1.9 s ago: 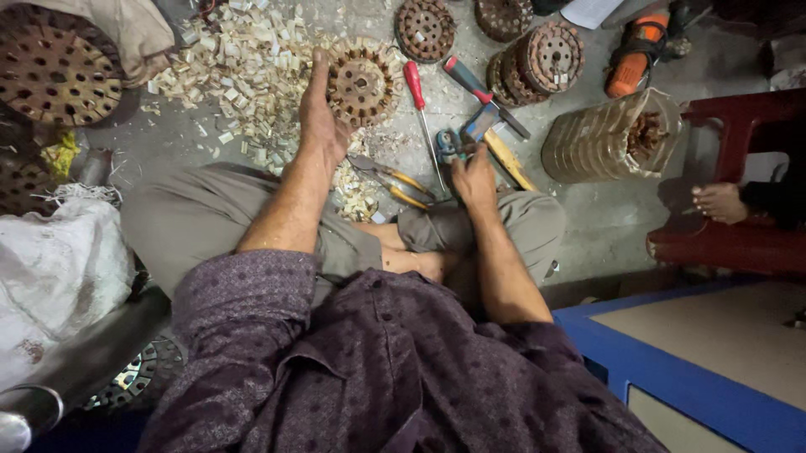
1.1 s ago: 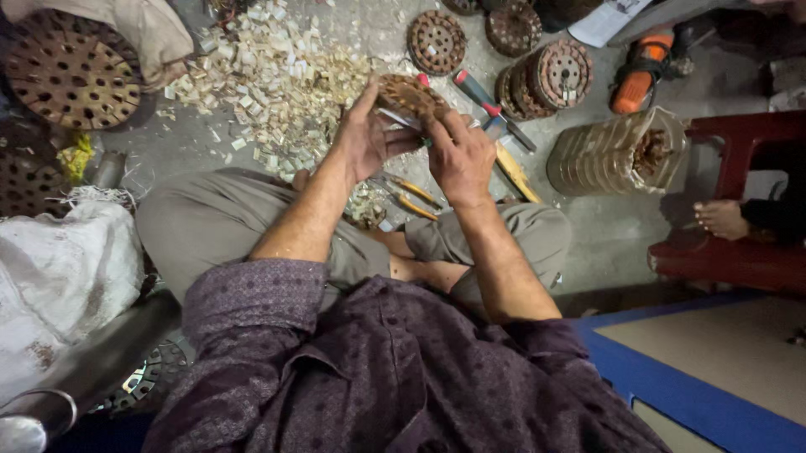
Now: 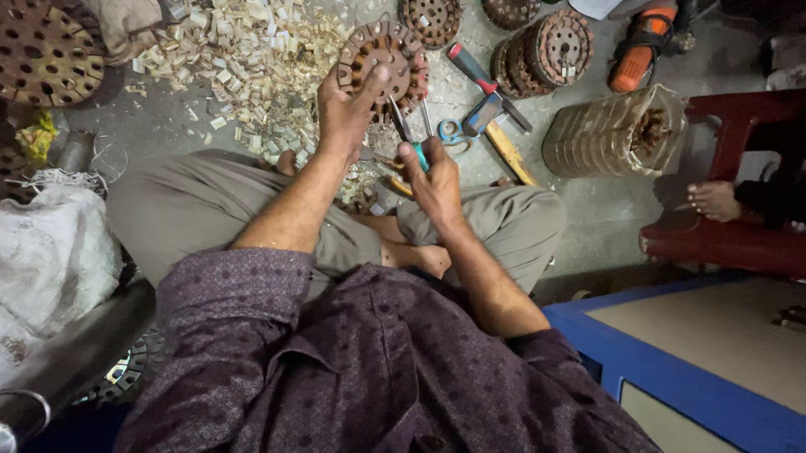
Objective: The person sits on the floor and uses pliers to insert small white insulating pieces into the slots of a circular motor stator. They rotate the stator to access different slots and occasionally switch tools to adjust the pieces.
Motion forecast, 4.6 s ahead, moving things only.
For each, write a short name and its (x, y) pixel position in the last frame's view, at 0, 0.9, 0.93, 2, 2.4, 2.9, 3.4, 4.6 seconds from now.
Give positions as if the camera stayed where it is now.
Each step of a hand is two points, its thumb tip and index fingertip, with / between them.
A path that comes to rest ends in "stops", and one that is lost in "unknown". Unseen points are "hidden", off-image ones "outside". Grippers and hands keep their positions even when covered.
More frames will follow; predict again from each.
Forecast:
round slotted motor stator: (382, 68) (408, 112) (408, 109) (366, 84) (390, 91) (388, 95) (358, 95) (349, 77)
teal-handled needle-nose pliers: (412, 142) (395, 215) (397, 218) (423, 160) (417, 156) (404, 207) (595, 172) hidden
ribbed clear plastic container with copper scraps: (613, 133) (613, 133) (613, 133) (613, 133) (613, 133) (613, 133) (613, 133) (599, 141)
left hand: (384, 74)/(364, 63) (412, 131)/(395, 113) (410, 123)/(394, 108) (373, 83)/(340, 75) (394, 87)/(378, 70) (398, 103)/(374, 84) (365, 83)/(339, 72) (349, 63)/(339, 58)
right hand: (402, 146)/(415, 159) (414, 199)/(408, 225) (416, 202)/(410, 223) (420, 177)/(418, 184) (409, 163)/(412, 182) (415, 203)/(403, 215) (617, 166)/(590, 159) (601, 154)/(607, 137)

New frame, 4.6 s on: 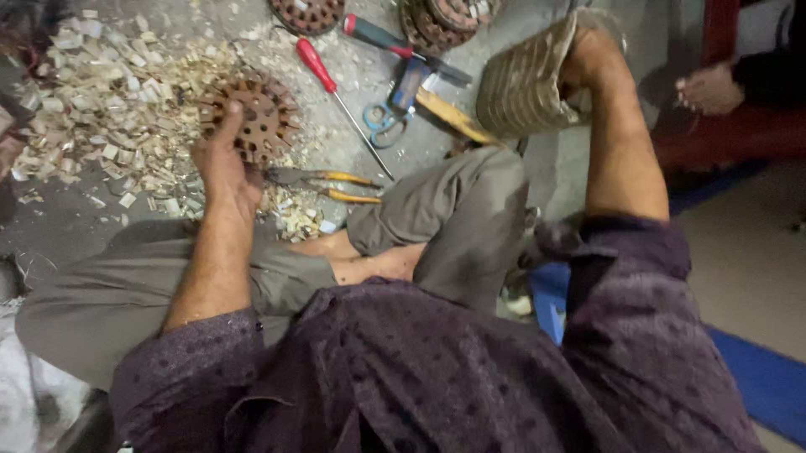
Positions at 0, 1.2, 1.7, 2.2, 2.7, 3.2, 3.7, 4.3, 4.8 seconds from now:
round slotted motor stator: (249, 118) (245, 117) (254, 119) (269, 111) (292, 111) (306, 130) (286, 120) (281, 121) (297, 120)
teal-handled needle-nose pliers: hidden hidden (526, 135) (491, 157) (351, 165) (359, 211) (471, 140) (407, 156) (351, 174)
ribbed clear plastic container with copper scraps: (548, 76) (541, 105) (526, 87) stops
left hand: (239, 108)/(233, 102) (252, 107)/(229, 89) (257, 110)/(244, 101) (258, 108)/(249, 92) (286, 107)/(252, 108) (293, 131)/(288, 111) (287, 116)/(278, 105) (286, 116)/(267, 106) (299, 117)/(289, 111)
right hand: (563, 84)/(564, 63) (611, 93)/(623, 93) (534, 138)/(532, 153) (476, 162)/(475, 159) (344, 179)/(366, 181) (367, 183)/(376, 231) (457, 142)/(459, 156) (396, 166)/(392, 172) (341, 182)/(355, 197)

